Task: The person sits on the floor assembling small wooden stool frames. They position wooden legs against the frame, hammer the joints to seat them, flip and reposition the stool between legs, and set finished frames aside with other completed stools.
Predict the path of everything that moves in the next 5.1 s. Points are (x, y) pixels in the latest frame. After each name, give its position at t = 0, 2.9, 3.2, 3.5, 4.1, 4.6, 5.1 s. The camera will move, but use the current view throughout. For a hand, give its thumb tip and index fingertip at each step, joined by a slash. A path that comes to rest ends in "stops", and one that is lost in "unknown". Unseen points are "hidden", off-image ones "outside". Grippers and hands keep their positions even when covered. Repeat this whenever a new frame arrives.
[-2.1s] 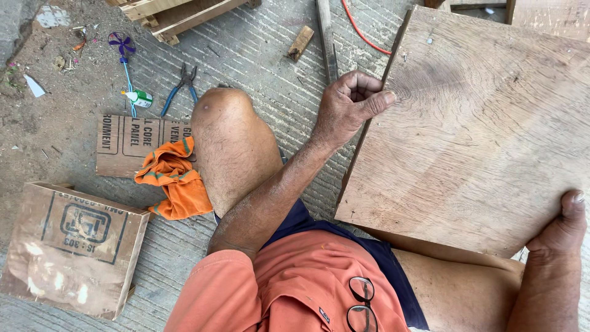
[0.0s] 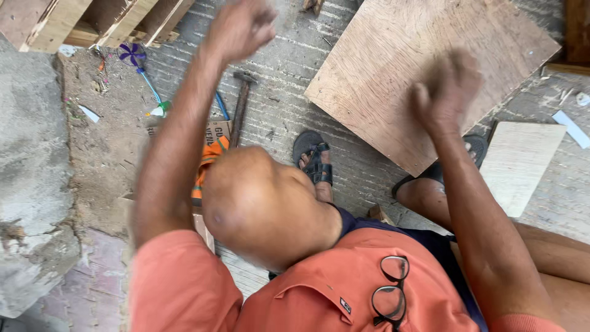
plywood-topped wooden stool frame: (429, 74) hidden hidden hidden (411, 107) (408, 103) (400, 100)
wooden-handled hammer: (242, 106) (301, 110) (287, 131) (302, 118) (308, 95) (319, 54) (303, 59)
left hand: (271, 34)/(265, 21) (296, 129)/(288, 123) (292, 146)/(287, 135) (297, 144)/(292, 135) (302, 126)/(297, 112) (316, 73)/(311, 60) (303, 91)/(297, 73)

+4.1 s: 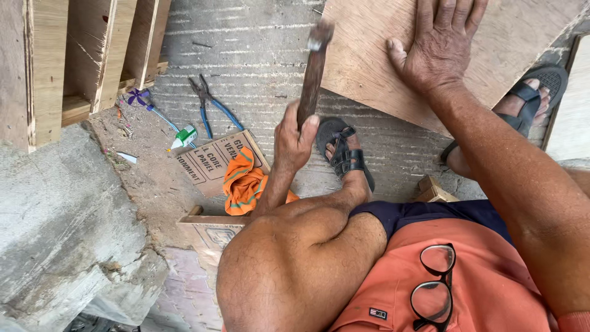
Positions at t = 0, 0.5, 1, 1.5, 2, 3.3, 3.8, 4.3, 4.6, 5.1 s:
plywood-topped wooden stool frame: (442, 51) (437, 48) (425, 47) (429, 43) (434, 34) (433, 23) (424, 28) (402, 33) (397, 35) (388, 24)
wooden-handled hammer: (313, 78) (311, 27) (290, 44) (290, 45) outside outside outside (336, 42) (336, 46) (517, 27)
left hand: (314, 118)/(306, 101) (311, 55)/(303, 39) (297, 88)/(286, 66) (297, 83)/(292, 79) outside outside outside (332, 83)/(325, 89) (340, 87)/(332, 93) (494, 52)/(484, 20)
right hand: (388, 38)/outside (385, 43)/outside (385, 42)/outside (389, 42)/outside (383, 48)/outside (378, 48)/outside (369, 50)/outside (406, 65)/(431, 10) (488, 42)/(560, 3) (494, 37)/(499, 26)

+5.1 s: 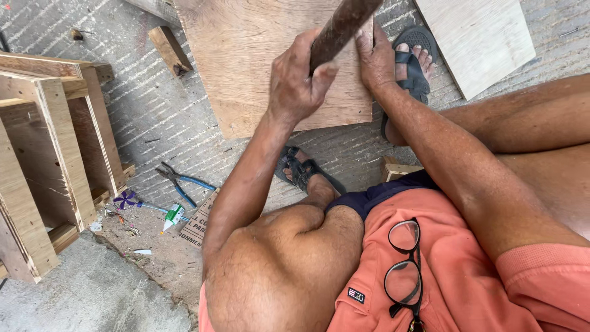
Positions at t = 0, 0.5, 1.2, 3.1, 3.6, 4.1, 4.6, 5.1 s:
plywood-topped wooden stool frame: (277, 60) (274, 57) (271, 51) hidden hidden hidden (317, 63) (311, 67)
wooden-handled hammer: (341, 28) (338, 13) (337, 5) (328, 185) (325, 139) (336, 133) (263, 178) (269, 166)
left hand: (332, 54)/(321, 33) (342, 33)/(322, 13) (334, 32)/(312, 4) (311, 176)/(301, 161) (312, 165)/(296, 155) (317, 159)/(305, 149) (289, 192)/(290, 192) (292, 174)/(293, 179)

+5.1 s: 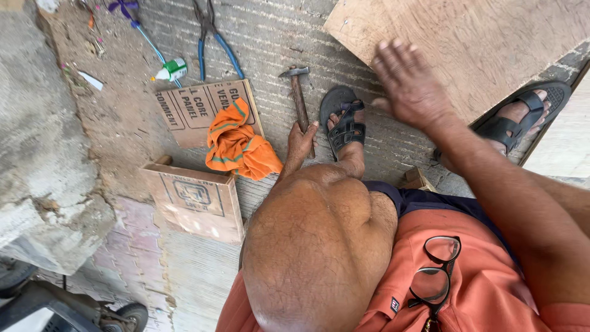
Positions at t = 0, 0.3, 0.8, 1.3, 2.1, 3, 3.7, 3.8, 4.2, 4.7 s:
plywood-topped wooden stool frame: (456, 44) (460, 49) (465, 44) (469, 21) (474, 14) (474, 27) (479, 31) (479, 19) outside outside
wooden-handled hammer: (299, 100) (300, 99) (302, 98) (300, 97) (292, 86) (318, 52) (318, 68) (323, 58) (286, 73) (258, 97)
left hand: (316, 123)/(310, 128) (316, 124)/(312, 127) (323, 122)/(317, 124) (325, 120)/(318, 120) (322, 117)/(310, 111) (329, 92)/(316, 75) (329, 98)/(320, 86) (329, 98)/(321, 95) (301, 101)/(292, 100) (307, 57)/(304, 48)
right hand: (376, 102)/(379, 54) (381, 104)/(382, 62) (400, 91)/(405, 58) (372, 92)/(378, 39) (368, 40)/outside (372, 44)/outside (375, 44)/outside (375, 42)/outside (386, 50)/outside (533, 3)/outside

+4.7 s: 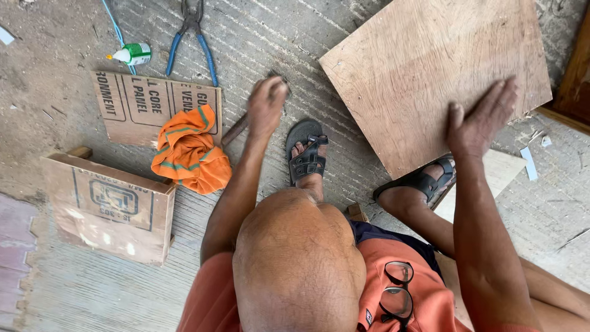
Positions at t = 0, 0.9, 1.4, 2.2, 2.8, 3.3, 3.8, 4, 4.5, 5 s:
plywood-topped wooden stool frame: (438, 78) (467, 82) (497, 80) (445, 75) (496, 85) (519, 119) (518, 123) (514, 122) (513, 122) (508, 131)
left hand: (285, 85)/(281, 76) (366, 133)/(363, 116) (393, 122)/(400, 97) (320, 73)/(329, 67) (370, 130)/(378, 108) (389, 169)/(404, 151) (390, 174)/(406, 154) (390, 173)/(406, 154) (391, 173)/(406, 155) (392, 183)/(413, 167)
right hand: (454, 99)/(506, 79) (508, 130)/(502, 127) (496, 129)/(475, 126) (481, 124)/(486, 128) (485, 140)/(505, 138) (502, 146)/(519, 136) (505, 149)/(522, 141) (507, 149)/(520, 140) (508, 150)/(515, 138) (528, 150)/(567, 132)

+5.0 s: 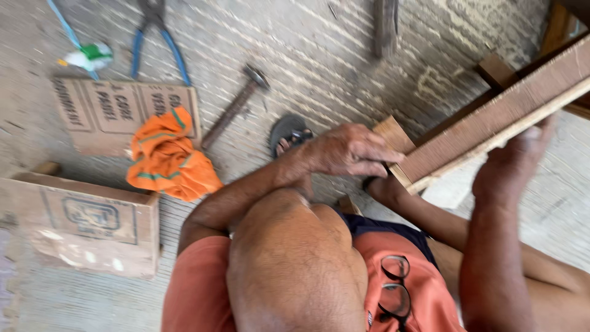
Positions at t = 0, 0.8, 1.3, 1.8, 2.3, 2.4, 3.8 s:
plywood-topped wooden stool frame: (493, 115) (505, 121) (550, 128) (548, 95) (558, 109) (559, 104) (566, 93)
long grey wooden stick: (385, 28) (385, 28) (385, 28) (385, 28) (385, 28) (385, 28) (513, 157)
left hand: (381, 177)/(402, 159) (377, 144)/(396, 116) (416, 185)/(441, 161) (454, 216)/(486, 188) (424, 79)/(417, 57) (412, 43)/(398, 10) (389, 109)/(392, 71)
right hand: (513, 133)/(549, 111) (505, 151)/outside (526, 158)/outside (566, 133)/outside outside outside (586, 79)/outside

